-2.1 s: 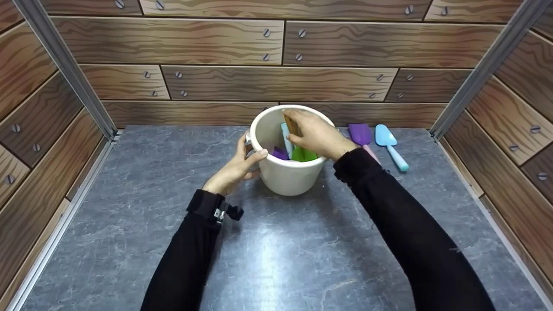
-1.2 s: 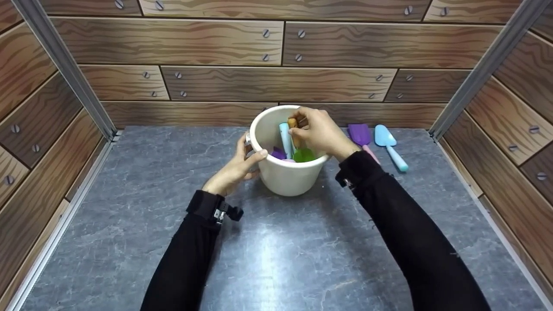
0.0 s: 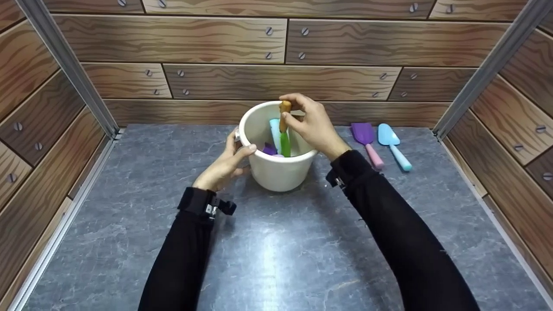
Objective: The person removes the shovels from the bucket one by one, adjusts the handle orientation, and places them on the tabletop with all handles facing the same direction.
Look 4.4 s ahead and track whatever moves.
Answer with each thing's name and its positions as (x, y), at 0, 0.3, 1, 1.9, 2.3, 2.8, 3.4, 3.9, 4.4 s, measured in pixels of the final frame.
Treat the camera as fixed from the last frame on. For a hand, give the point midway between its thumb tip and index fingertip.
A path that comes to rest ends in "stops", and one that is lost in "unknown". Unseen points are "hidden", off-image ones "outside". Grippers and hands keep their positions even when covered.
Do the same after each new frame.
green shovel with wooden handle: (284, 132) (285, 142) (297, 148) (296, 144) (302, 139) (304, 128) (304, 115) (314, 106) (321, 103)
right hand: (290, 115) (289, 127) (306, 151) (313, 137) (316, 131) (324, 122) (331, 113) (343, 106) (359, 106)

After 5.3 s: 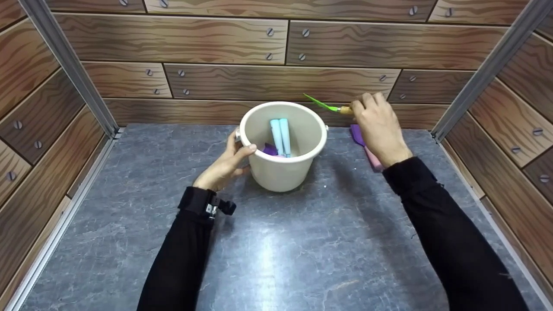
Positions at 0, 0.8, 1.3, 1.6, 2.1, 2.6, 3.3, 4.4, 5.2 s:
green shovel with wooden handle: (334, 109) (339, 121) (344, 129) (346, 134) (348, 140) (348, 143) (345, 143) (342, 139) (344, 136)
right hand: (362, 117) (367, 129) (373, 139) (373, 139) (372, 145) (365, 148) (360, 162) (351, 164) (346, 135)

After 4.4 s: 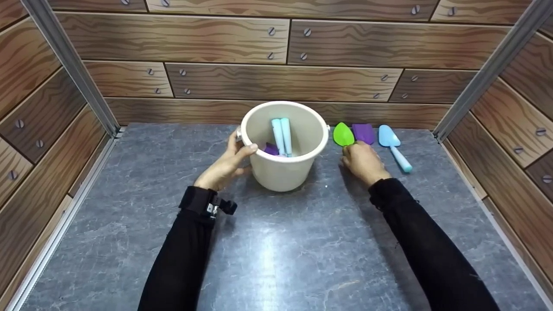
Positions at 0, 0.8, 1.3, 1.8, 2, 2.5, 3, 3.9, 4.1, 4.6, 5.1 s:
right hand: (352, 164) (348, 135) (338, 122) (323, 119) (316, 122) (302, 133) (290, 146) (282, 159) (284, 159) (290, 148) (289, 134)

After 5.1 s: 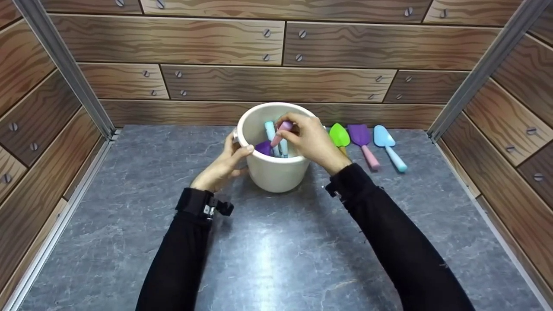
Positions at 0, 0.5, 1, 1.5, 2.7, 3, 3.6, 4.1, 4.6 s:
purple shovel with pink handle: (272, 143) (273, 138) (277, 134) (284, 131) (317, 125) (325, 125) (349, 119) (362, 119) (363, 126)
right hand: (285, 135) (288, 129) (294, 127) (305, 125) (343, 121) (352, 121) (381, 117) (392, 118) (390, 124)

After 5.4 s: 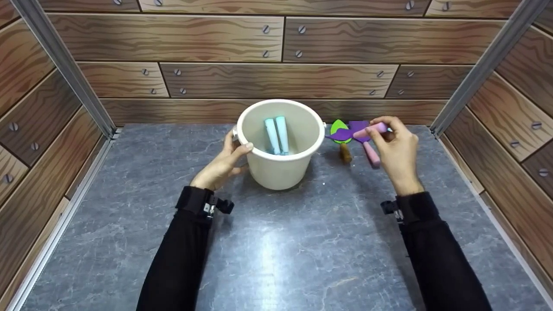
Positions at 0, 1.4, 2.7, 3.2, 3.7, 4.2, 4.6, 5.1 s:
purple shovel with pink handle: (353, 134) (339, 149) (332, 161) (331, 162) (336, 154) stops
right hand: (374, 130) (354, 150) (342, 183) (338, 189) (334, 161) (334, 137) (328, 140) (325, 144)

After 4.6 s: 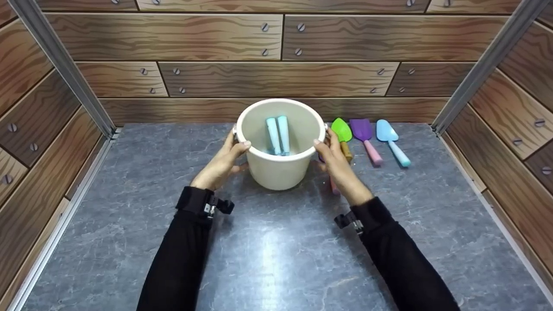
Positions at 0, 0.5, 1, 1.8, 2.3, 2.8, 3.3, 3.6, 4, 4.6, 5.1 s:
garden tool with light blue handle: (274, 135) (274, 135) (274, 135) (274, 135) (274, 135) (274, 135) (274, 135) (274, 122) (273, 127) (271, 136) (273, 140)
left hand: (254, 139) (251, 137) (247, 136) (288, 146) (293, 155) (294, 163) (291, 167) (287, 167) (275, 156) (268, 137) (265, 137)

